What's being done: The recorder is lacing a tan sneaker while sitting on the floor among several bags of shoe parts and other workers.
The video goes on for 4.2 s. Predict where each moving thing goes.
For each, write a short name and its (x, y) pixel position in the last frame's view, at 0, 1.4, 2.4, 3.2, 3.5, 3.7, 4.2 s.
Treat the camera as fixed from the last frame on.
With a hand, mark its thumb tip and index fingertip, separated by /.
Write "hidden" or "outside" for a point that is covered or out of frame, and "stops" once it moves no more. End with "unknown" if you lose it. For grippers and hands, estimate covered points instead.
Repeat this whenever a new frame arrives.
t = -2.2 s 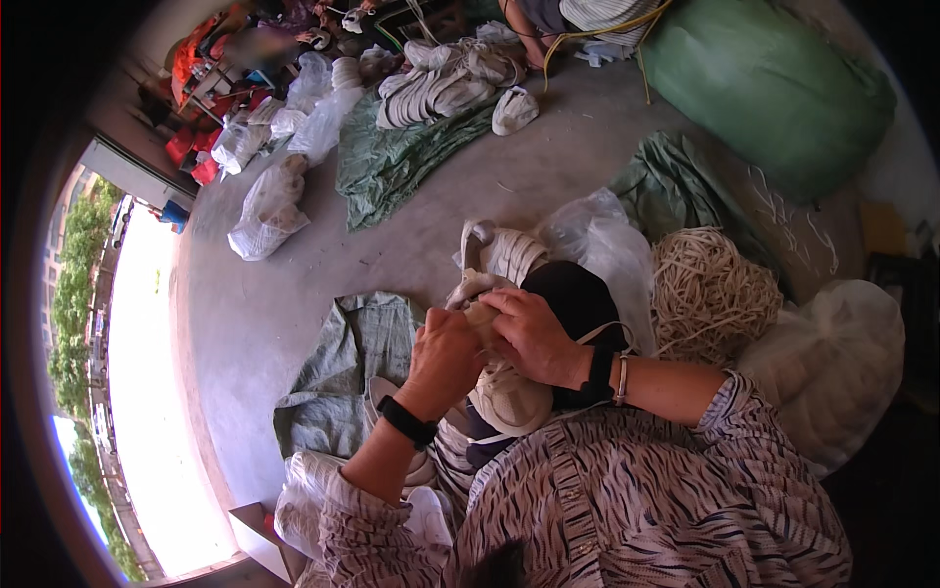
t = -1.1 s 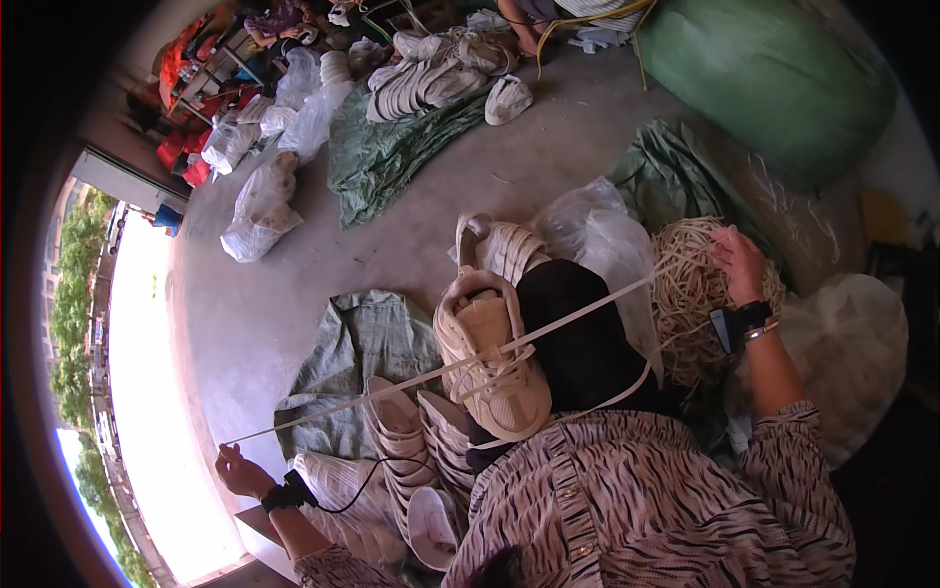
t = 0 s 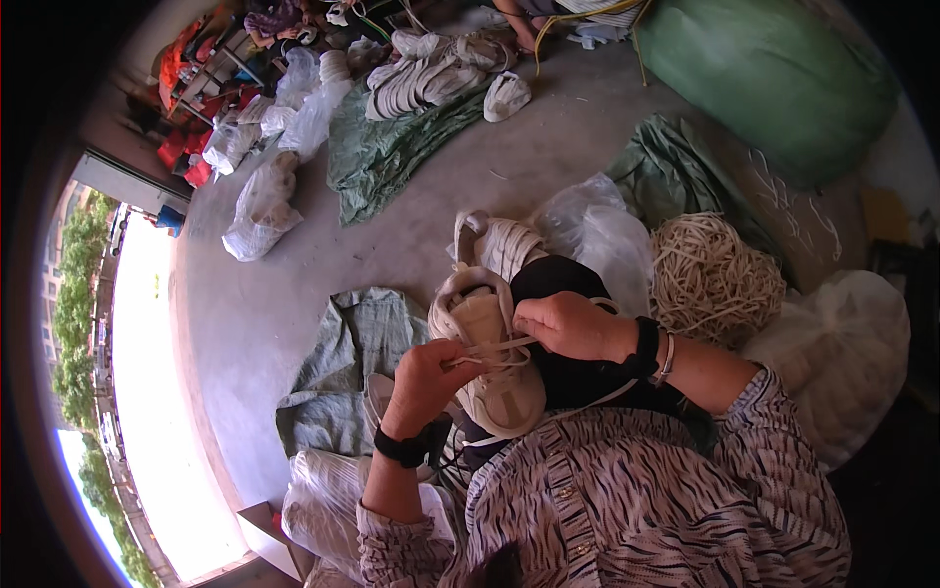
flat cream shoelace: (491, 351) (489, 358) (484, 350) (494, 355) (502, 349) (504, 348) (517, 340)
left hand: (476, 368)/(467, 362) (450, 364)/(452, 364) (362, 351)/(355, 339) (450, 361)/(460, 369) (461, 361)/(469, 371) (463, 358)/(469, 369) (460, 352)/(458, 332)
right hand: (521, 316)/(522, 319) (532, 345)/(520, 339) (550, 369)/(549, 364) (593, 362)/(609, 356) (794, 244)/(782, 241) (804, 253)/(795, 247) (762, 247)/(760, 231)

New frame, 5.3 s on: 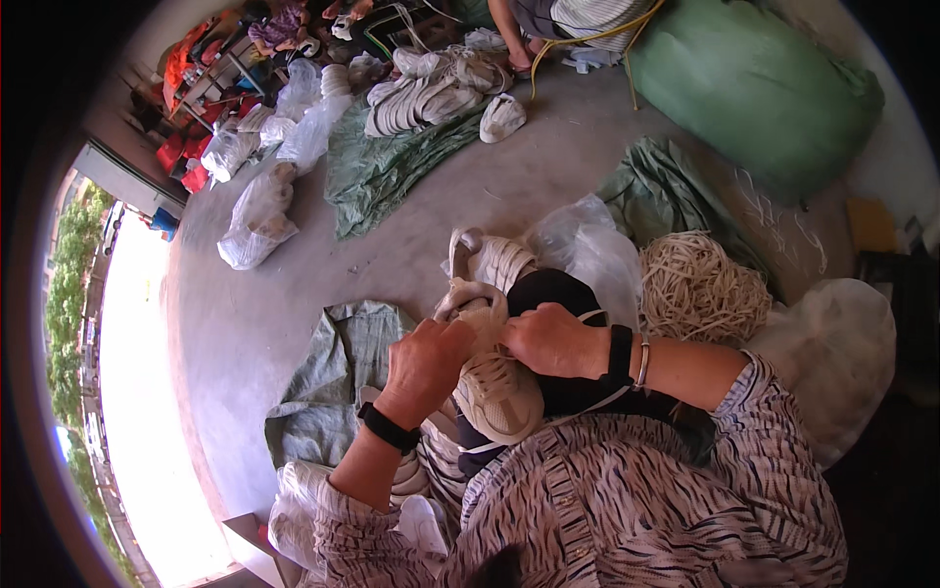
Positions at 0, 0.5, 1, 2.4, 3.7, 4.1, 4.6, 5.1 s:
flat cream shoelace: (492, 365) (491, 358) (494, 347) (479, 338) (505, 334) (486, 343) (475, 345) (472, 345)
left hand: (465, 345)/(462, 340) (467, 320)/(467, 323) (475, 329)/(483, 332) (488, 374)/(481, 355) (372, 274)/(391, 280) (322, 287)/(332, 283) (300, 303)/(309, 301) (304, 317)/(311, 311)
right hand: (515, 348)/(512, 343) (527, 338)/(530, 332) (482, 292)/(487, 297) outside/(508, 28) outside/(723, 15) (533, 360)/(521, 353) (519, 353)/(513, 349) (509, 353)/(506, 348)

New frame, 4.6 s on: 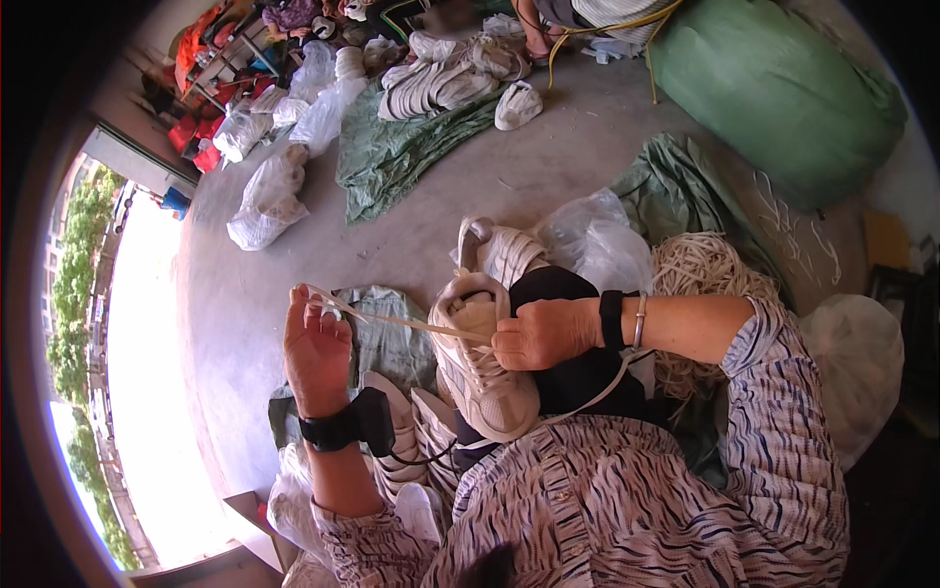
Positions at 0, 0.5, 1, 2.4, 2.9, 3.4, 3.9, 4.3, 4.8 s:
flat cream shoelace: (473, 341) (470, 341) (474, 348) (489, 358) (492, 359) (500, 348) (494, 360) (498, 362) (494, 369)
left hand: (299, 295)/(307, 293) (303, 308)/(311, 302) (194, 362)/(197, 355) (452, 370)/(460, 380) (451, 366)/(464, 372) (449, 364)/(453, 359) (462, 355)/(465, 360) (462, 353)/(460, 358) (461, 349)/(446, 329)
right hand: (518, 350)/(512, 346) (508, 351)/(505, 345) (524, 343)/(525, 339) (511, 341)/(515, 336) (514, 334)/(515, 329) (458, 220)/(461, 226) (481, 312)/(486, 310) (483, 333)/(485, 331) (477, 345)/(471, 341)

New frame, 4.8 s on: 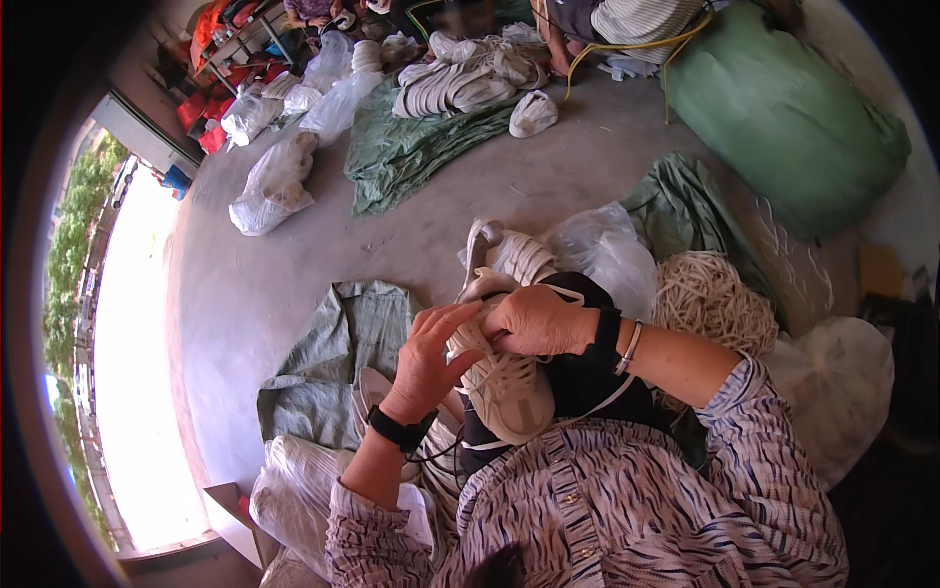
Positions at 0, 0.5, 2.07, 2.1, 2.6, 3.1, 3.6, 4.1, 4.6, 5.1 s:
flat cream shoelace: (508, 369) (498, 371) (519, 332) (514, 332) (502, 341) (506, 351) (498, 349) (506, 353) (515, 342) (508, 353)
left hand: (478, 347)/(466, 325) (473, 359)/(463, 337) (452, 282)/(467, 299) (438, 284)/(454, 299) (347, 316)/(365, 317) (472, 363)/(471, 363) (360, 318)/(369, 306) (449, 333)/(456, 338) (448, 336)/(453, 333) (470, 346)/(474, 349)
right hand: (493, 345)/(487, 340) (479, 344)/(488, 339) (638, 200)/(600, 187) (660, 188)/(630, 172) (566, 263)/(554, 243) (541, 326)/(541, 332) (535, 329)/(538, 327) (530, 318)/(530, 318) (516, 195)/(518, 202) (534, 330)/(549, 331)

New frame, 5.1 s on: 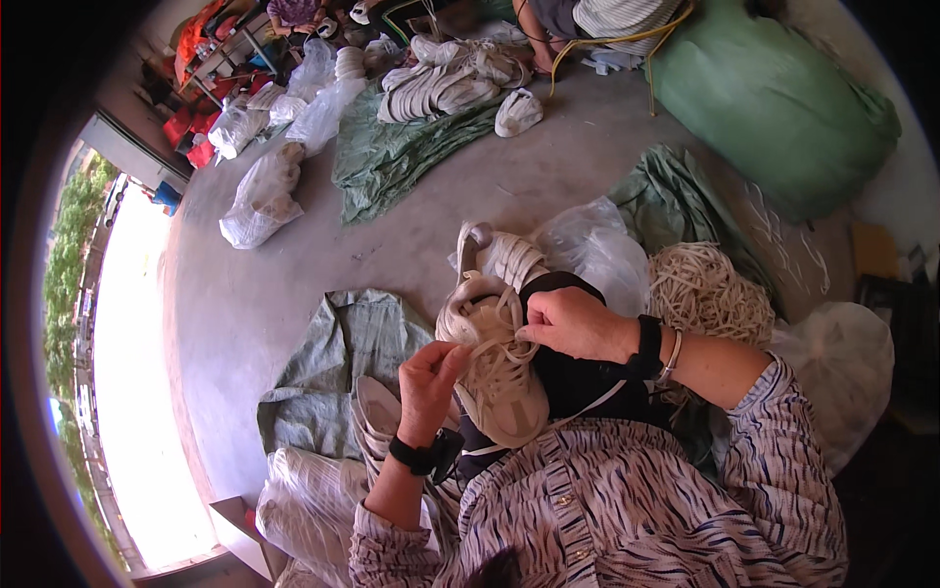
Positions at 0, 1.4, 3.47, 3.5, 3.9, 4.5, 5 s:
tan sneaker upper without laces: hidden hidden (448, 380) (450, 372) (468, 364) (486, 372) (485, 374)
left hand: (463, 350)/(468, 353) (453, 337)/(468, 352) (372, 322)/(385, 309) (390, 321)/(403, 308) (425, 330)/(433, 312) (482, 347)/(443, 312) (491, 341)/(463, 306)
right hand: (527, 331)/(541, 332) (550, 271)/(552, 267) (458, 323)/(437, 300) (459, 300)/(440, 279) (464, 274)/(464, 267) (481, 297)/(475, 299) (524, 323)/(528, 315)

